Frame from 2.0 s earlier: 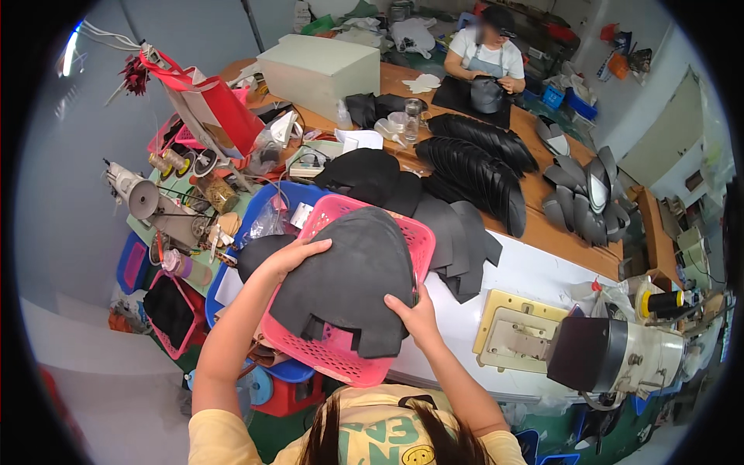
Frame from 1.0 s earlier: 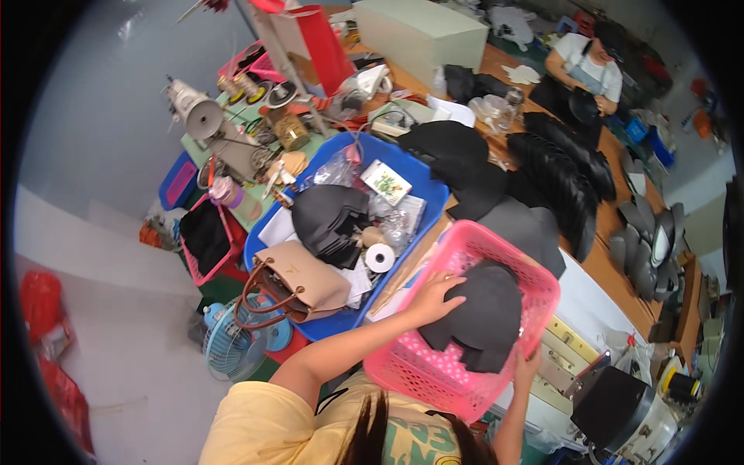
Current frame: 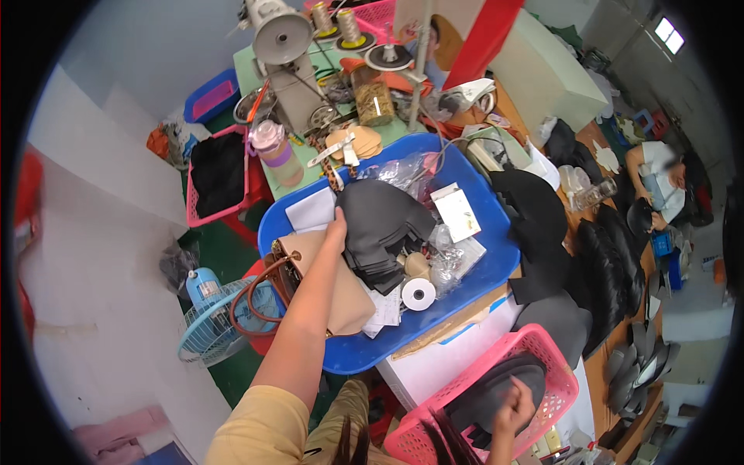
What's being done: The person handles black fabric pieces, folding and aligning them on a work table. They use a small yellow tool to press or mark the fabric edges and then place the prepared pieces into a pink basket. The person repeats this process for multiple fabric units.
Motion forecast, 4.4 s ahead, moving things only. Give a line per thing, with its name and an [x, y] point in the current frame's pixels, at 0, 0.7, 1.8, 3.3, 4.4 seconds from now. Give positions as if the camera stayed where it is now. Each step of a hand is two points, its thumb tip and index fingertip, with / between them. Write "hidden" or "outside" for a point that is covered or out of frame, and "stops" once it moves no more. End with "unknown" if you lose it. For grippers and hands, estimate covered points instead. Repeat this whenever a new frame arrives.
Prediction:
pink plastic basket: [488, 407] [488, 407] [488, 407] [488, 407] [477, 393]
stack of black fabric pieces: [384, 230] [385, 224] [416, 234] [523, 406] [517, 405]
left hand: [339, 208]/[339, 221] [366, 220]/[353, 222] [391, 227]/[401, 224] [491, 400]/[495, 364] [514, 390]/[527, 348]
right hand: [512, 389]/[512, 379] [395, 249]/[415, 235] [442, 232]/[441, 237] [531, 428]/[522, 425] [520, 425]/[517, 425]

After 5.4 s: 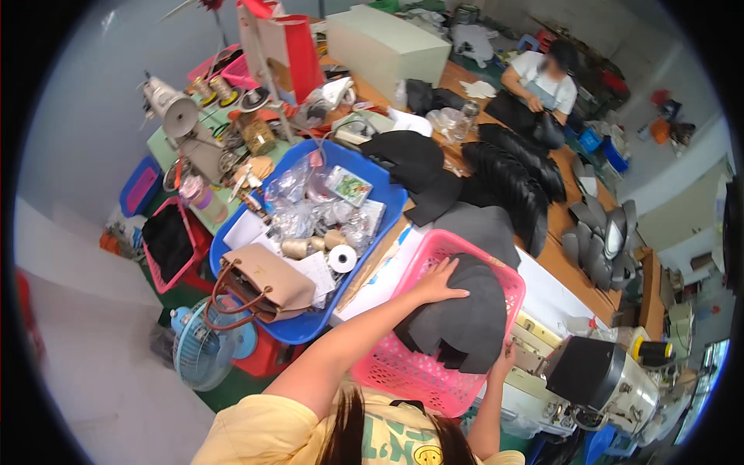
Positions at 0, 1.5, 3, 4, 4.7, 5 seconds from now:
pink plastic basket: [442, 325] [326, 222] [321, 230] stops
stack of black fabric pieces: [458, 312] [311, 213] stops
dark gray notched fabric piece: hidden hidden [439, 251] [429, 315] [431, 312] [477, 325]
small yellow snips: hidden hidden [479, 259] [456, 346] [467, 321] [493, 302]
left hand: [465, 295]/[455, 258] [274, 236]/[277, 238] [421, 289]/[415, 271] [408, 311]/[411, 283] [440, 291]/[440, 286] [476, 297]/[480, 289]
right hand: [504, 341]/[502, 340] [381, 178]/[381, 175] [465, 267]/[472, 268] [447, 344]/[455, 340] [455, 321]/[472, 313] [489, 308]/[501, 301]

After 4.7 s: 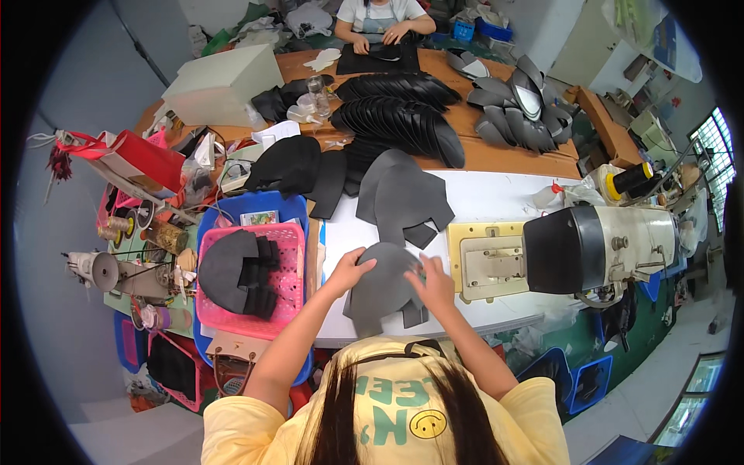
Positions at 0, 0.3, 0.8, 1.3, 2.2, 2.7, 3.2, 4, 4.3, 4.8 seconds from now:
dark gray notched fabric piece: [381, 285] [418, 281] [433, 306] [467, 324] [472, 311] [460, 286] [445, 250] [435, 249] [431, 256] [363, 200]
clear plastic film: hidden hidden hidden hidden [422, 275] [408, 268] [405, 258] stops
small yellow snips: [420, 271] [413, 246] [426, 250] [468, 251] [432, 312] hidden hidden hidden hidden hidden
left hand: [375, 262]/[375, 257] [391, 253]/[394, 242] [402, 261]/[407, 252] [422, 272]/[423, 259] [403, 243]/[411, 241] [415, 224]/[397, 225] [402, 193]/[382, 196] [393, 188]/[375, 195] [388, 183]/[370, 190] [309, 148]/[301, 161]
right hand: [408, 277]/[420, 260] [413, 254]/[420, 240] [419, 257]/[431, 242] [432, 251]/[451, 239] [417, 296]/[429, 286] [417, 265]/[426, 268] [415, 266]/[424, 269] [405, 263]/[415, 264] [399, 268]/[409, 268] [436, 289]/[442, 291]

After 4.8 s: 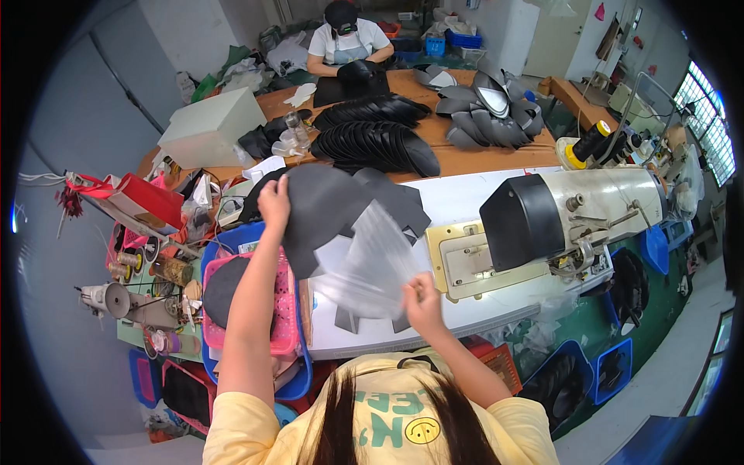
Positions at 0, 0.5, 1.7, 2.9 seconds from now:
dark gray notched fabric piece: [325, 213] [295, 254] [336, 290] [336, 290]
dark gray notched fabric piece: [363, 316] [363, 316] [421, 273] [397, 301]
small yellow snips: hidden hidden [462, 269] [406, 303]
left hand: [283, 176]/[279, 190] [276, 215]/[268, 224] [390, 268]/[385, 241] [385, 287]/[387, 270]
right hand: [407, 286]/[414, 288] [484, 307]/[488, 302] [445, 279]/[452, 270] [399, 289]/[405, 284]

